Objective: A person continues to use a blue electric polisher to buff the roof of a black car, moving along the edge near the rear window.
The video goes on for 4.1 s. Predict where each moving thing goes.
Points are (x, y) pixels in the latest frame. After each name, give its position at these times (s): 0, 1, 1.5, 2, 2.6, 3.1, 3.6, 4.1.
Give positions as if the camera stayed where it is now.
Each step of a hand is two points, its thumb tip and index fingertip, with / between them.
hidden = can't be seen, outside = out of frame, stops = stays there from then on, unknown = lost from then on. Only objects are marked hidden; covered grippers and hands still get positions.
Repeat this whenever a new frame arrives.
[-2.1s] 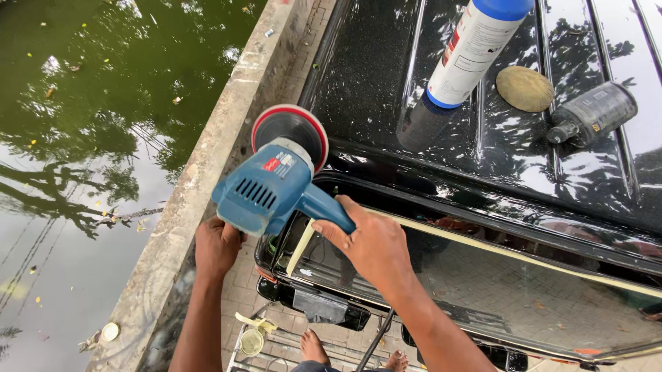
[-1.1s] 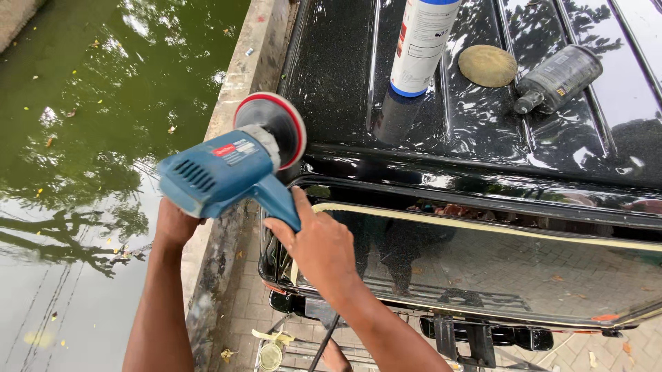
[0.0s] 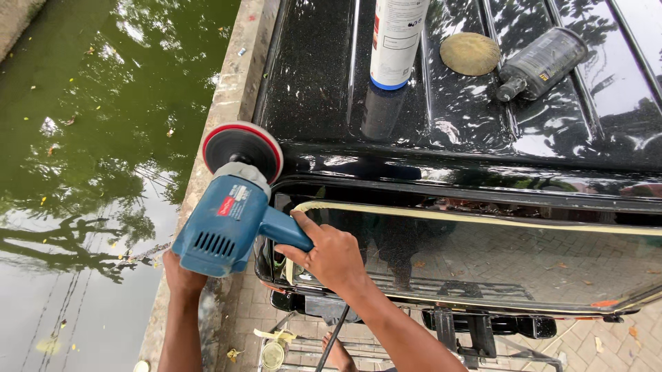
blue electric polisher: (233, 198) (403, 203) (254, 188) (276, 175) (557, 211) (344, 196) (224, 179) (439, 198)
left hand: (200, 248)/(204, 251) (355, 231)/(315, 237) (209, 236)/(207, 253) (232, 228)/(231, 239) (488, 239)/(466, 207) (300, 237)/(282, 223) (184, 229)/(179, 243) (393, 229)/(373, 218)
right hand: (281, 250)/(295, 212) (428, 251)/(428, 243) (286, 225)/(297, 217) (312, 222)/(320, 207) (492, 257)/(492, 232) (359, 241)/(364, 229) (271, 236)/(282, 205) (446, 272)/(454, 262)

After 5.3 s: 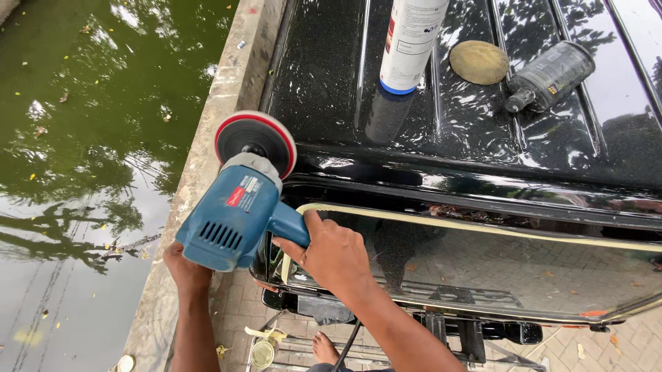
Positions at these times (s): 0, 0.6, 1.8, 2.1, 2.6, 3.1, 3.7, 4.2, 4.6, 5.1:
blue electric polisher: (242, 192) (285, 174) (289, 196) (311, 200) (498, 230) (521, 232) (402, 202) (597, 234) outside outside
left hand: (196, 239)/(203, 240) (232, 214)/(232, 215) (237, 228)/(229, 221) (253, 233)/(242, 224) (482, 260)/(452, 252) (491, 259)/(465, 250) (344, 239)/(331, 232) (570, 267)/(539, 249) outside outside
right hand: (276, 245)/(305, 225) (316, 244)/(342, 226) (320, 260)/(334, 245) (346, 271)/(346, 247) (506, 283)/(488, 264) (502, 289)/(503, 272) (448, 271)/(439, 250) (600, 277)/(591, 255) outside/(645, 280) outside

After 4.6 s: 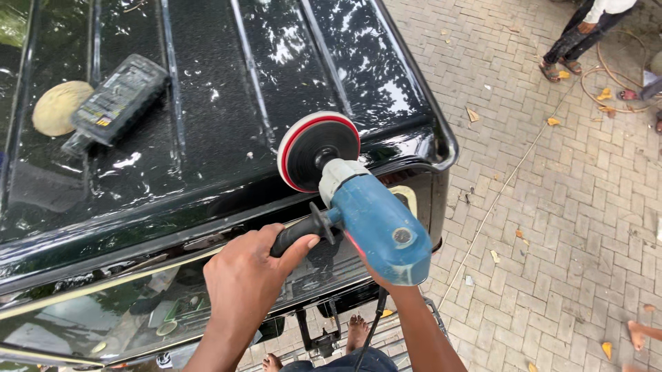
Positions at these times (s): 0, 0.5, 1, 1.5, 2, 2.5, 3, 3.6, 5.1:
blue electric polisher: (360, 198) (463, 165) (511, 175) (490, 155) (330, 180) (414, 171) (388, 182) (261, 226) (190, 255)
left hand: (311, 246)/(279, 238) (429, 177)/(382, 179) (497, 141)/(483, 133) (462, 137)/(436, 126) (269, 214)/(254, 204) (365, 185)/(343, 187) (329, 207)/(316, 195) (190, 285)/(182, 267) (121, 317)/(112, 313)
right hand: (391, 237)/(384, 224) (419, 200)/(423, 213) (462, 189)/(458, 205) (443, 181)/(443, 198) (324, 210)/(328, 221) (387, 204)/(388, 240) (373, 214)/(367, 231) (291, 259)/(287, 261) (233, 277)/(237, 273)

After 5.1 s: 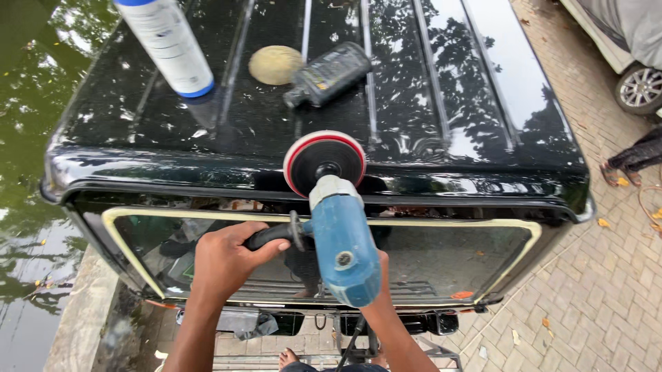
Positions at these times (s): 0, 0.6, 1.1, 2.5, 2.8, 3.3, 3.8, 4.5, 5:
blue electric polisher: (337, 217) (280, 211) (445, 220) (118, 188) (92, 186) (51, 208) (145, 177) (179, 184) (35, 173)
left hand: (285, 247)/(272, 241) (227, 249)/(219, 243) (391, 245)/(360, 232) (79, 236)/(83, 234) (62, 239)/(73, 242) (65, 258)/(64, 269) (91, 219)/(98, 221) (122, 228)/(113, 218) outside
right hand: (353, 251)/(359, 249) (296, 248)/(300, 232) (411, 242)/(421, 276) (116, 236)/(147, 219) (99, 229)/(125, 212) (72, 227)/(85, 219) (140, 222)/(170, 218) (198, 219)/(210, 201) (60, 234)/(97, 215)

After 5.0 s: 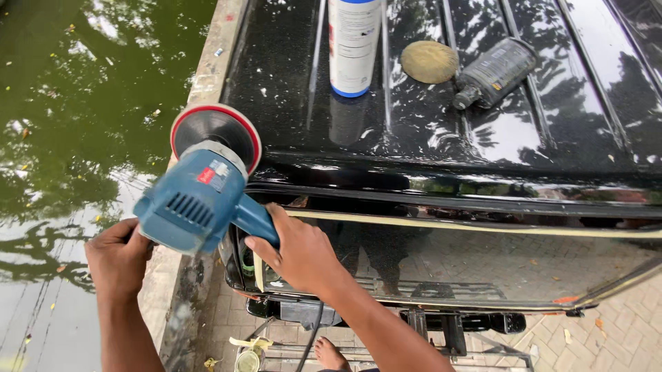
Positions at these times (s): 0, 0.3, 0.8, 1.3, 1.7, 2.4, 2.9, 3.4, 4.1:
blue electric polisher: (205, 178) (332, 191) (523, 215) (383, 214) (440, 219) outside (522, 223) (545, 222) outside
left hand: (153, 227)/(156, 238) (270, 226)/(260, 219) (478, 230)/(447, 225) (326, 249)/(315, 236) (382, 256)/(366, 243) outside/(642, 225) (469, 245)/(450, 227) unknown
right hand: (253, 243)/(266, 221) (360, 265)/(365, 243) (496, 285)/(492, 304) (407, 287)/(402, 259) (450, 260)/(452, 237) (639, 253)/(647, 238) (552, 259)/(543, 273) (552, 266)/(558, 267) outside

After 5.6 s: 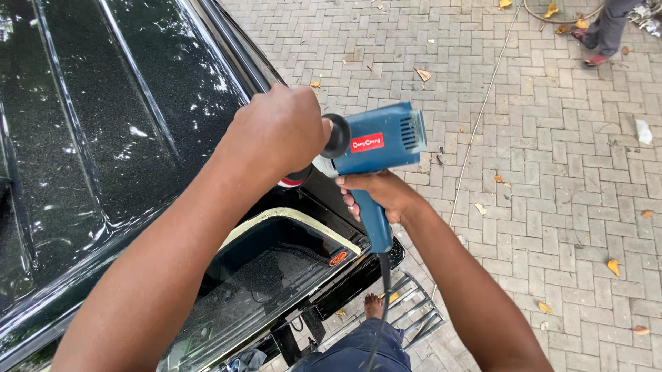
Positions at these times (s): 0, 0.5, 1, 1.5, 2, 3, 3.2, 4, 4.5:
blue electric polisher: (358, 147) (298, 165) (298, 171) (174, 241) (287, 157) (175, 249) (238, 217) (203, 213) (265, 145)
left hand: (323, 126)/(299, 130) (238, 186)/(249, 174) (223, 201)/(239, 185) (100, 330)/(106, 296) (205, 197)/(224, 180) (115, 337)/(123, 306) (160, 291)/(171, 263) (139, 286)/(148, 263) (182, 192)/(198, 178)
right hand: (336, 186)/(344, 193) (293, 206)/(311, 240) (291, 212)/(307, 241) (216, 291)/(231, 295) (292, 202)/(306, 219) (211, 288)/(213, 290) (279, 227)/(276, 218) (251, 208)/(274, 203) (282, 191)/(296, 204)

